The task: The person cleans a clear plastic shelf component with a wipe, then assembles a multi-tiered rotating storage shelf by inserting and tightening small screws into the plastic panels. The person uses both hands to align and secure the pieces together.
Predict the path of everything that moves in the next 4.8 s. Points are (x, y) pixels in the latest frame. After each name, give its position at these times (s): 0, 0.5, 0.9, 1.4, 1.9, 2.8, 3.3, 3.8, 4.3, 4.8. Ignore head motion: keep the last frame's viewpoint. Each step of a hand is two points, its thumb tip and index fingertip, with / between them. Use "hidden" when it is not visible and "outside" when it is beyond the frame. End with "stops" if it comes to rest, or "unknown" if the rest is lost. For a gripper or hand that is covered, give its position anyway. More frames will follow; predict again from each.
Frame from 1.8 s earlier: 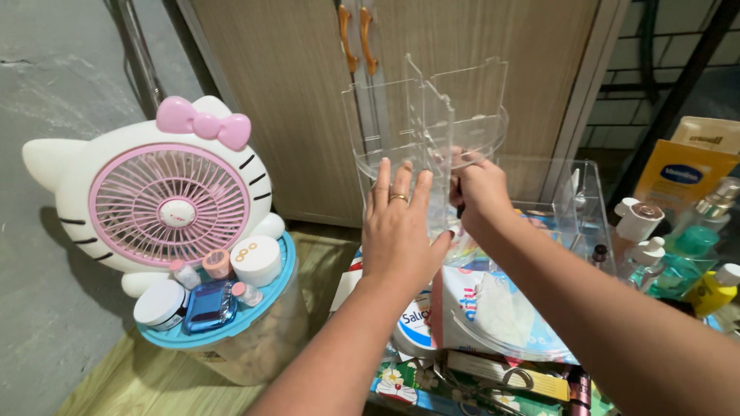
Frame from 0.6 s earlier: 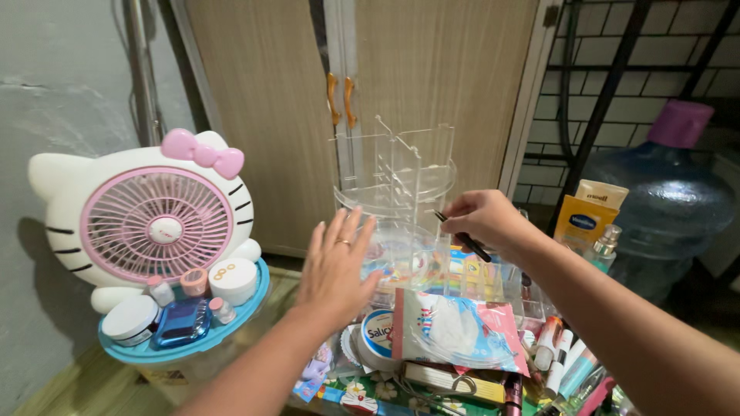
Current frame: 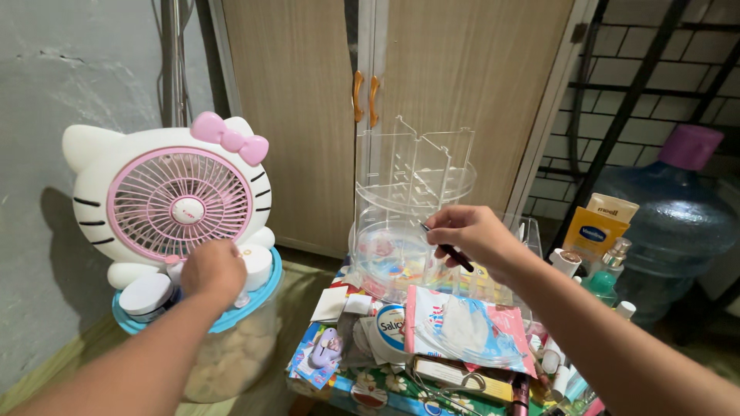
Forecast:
clear plastic rotating organizer: (410, 211) (410, 211) (410, 211) (410, 211) (410, 211) (410, 211) (410, 211) (419, 197) (425, 198) (427, 196)
dark slim tweezers: (447, 248) (437, 257) (437, 245) (481, 235) (523, 248) (506, 249) (518, 247) (476, 221) (451, 208) (451, 212)
small rubber ring: hidden hidden hidden (439, 218) (481, 232) (481, 246) (487, 242) (455, 215) (433, 208) (432, 208)
left hand: (235, 258)/(237, 255) (236, 261)/(229, 262) (247, 242)/(243, 244) (435, 217)/(441, 221) (483, 229)/(488, 232) (486, 240)/(486, 249) (466, 230)/(463, 243) (430, 228)/(432, 209) (449, 239)/(439, 198) (449, 242)/(440, 199)
right hand: (430, 236)/(429, 232) (420, 247)/(418, 244) (427, 244)/(424, 240) (473, 228)/(461, 225) (515, 246)/(503, 242) (513, 255)/(504, 248) (518, 252)/(509, 243) (477, 225)/(473, 221) (450, 211)/(448, 205) (451, 214)/(443, 206)

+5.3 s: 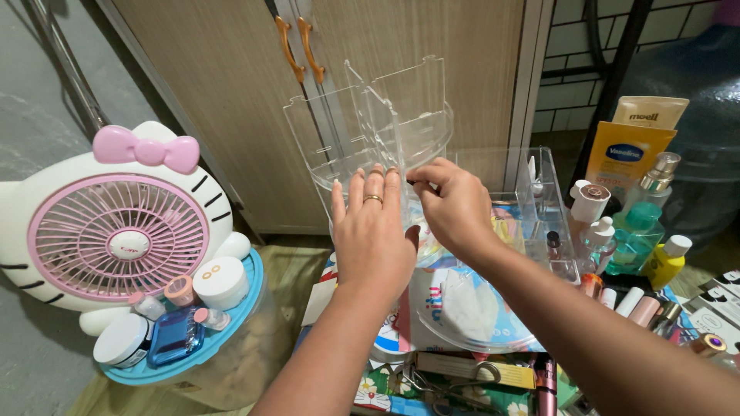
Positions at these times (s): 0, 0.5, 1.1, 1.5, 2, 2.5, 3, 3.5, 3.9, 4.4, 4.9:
clear plastic rotating organizer: (382, 164) (382, 162) (386, 175) (375, 188) (378, 179) stops
dark slim tweezers: (421, 185) (433, 199) (517, 191) (531, 217) (521, 305) (536, 327) (555, 319) (540, 306) (538, 322) (565, 306) (512, 237)
clear semicircular shelf tray: (476, 314) (476, 314) (476, 314) (476, 314) (476, 314) (474, 321) (474, 318) (463, 311) (464, 320) (482, 287) (436, 227)
left hand: (414, 229)/(392, 168) (404, 224)/(396, 162) (450, 246)/(432, 172) (408, 245)/(417, 220) (396, 267)/(376, 221) (427, 247)/(382, 202) (425, 304)/(416, 285) (417, 312)/(424, 297) (416, 331)/(427, 329) (444, 300)/(459, 299) (393, 234)/(391, 217)
right hand: (418, 183)/(410, 179) (430, 204)/(423, 192) (509, 197)/(502, 184) (523, 224)/(515, 211) (503, 324)/(524, 323) (523, 342)/(538, 330) (539, 328)/(550, 349) (527, 322)/(530, 323) (521, 331)/(524, 332) (533, 264)/(527, 292) (487, 210)/(479, 223)

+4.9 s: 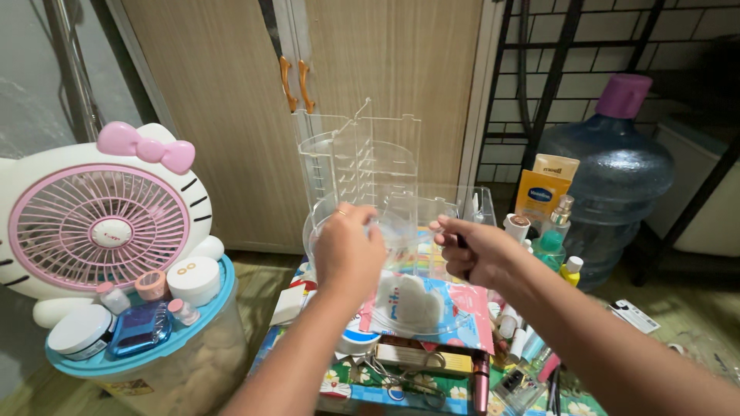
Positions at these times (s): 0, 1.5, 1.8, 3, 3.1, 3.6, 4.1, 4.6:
dark slim tweezers: (461, 240) (417, 208) (416, 215) stops
clear semicircular shelf tray: (405, 231) (368, 180) (366, 190) (366, 201) stops
left hand: (374, 228)/(373, 215) (331, 173)/(329, 175) (329, 174)/(329, 175) (332, 192)/(332, 187) stops
right hand: (444, 220)/(437, 229) (399, 178)/(396, 188) (398, 187)/(396, 197) (399, 200)/(400, 210) (398, 200)/(400, 210) stops

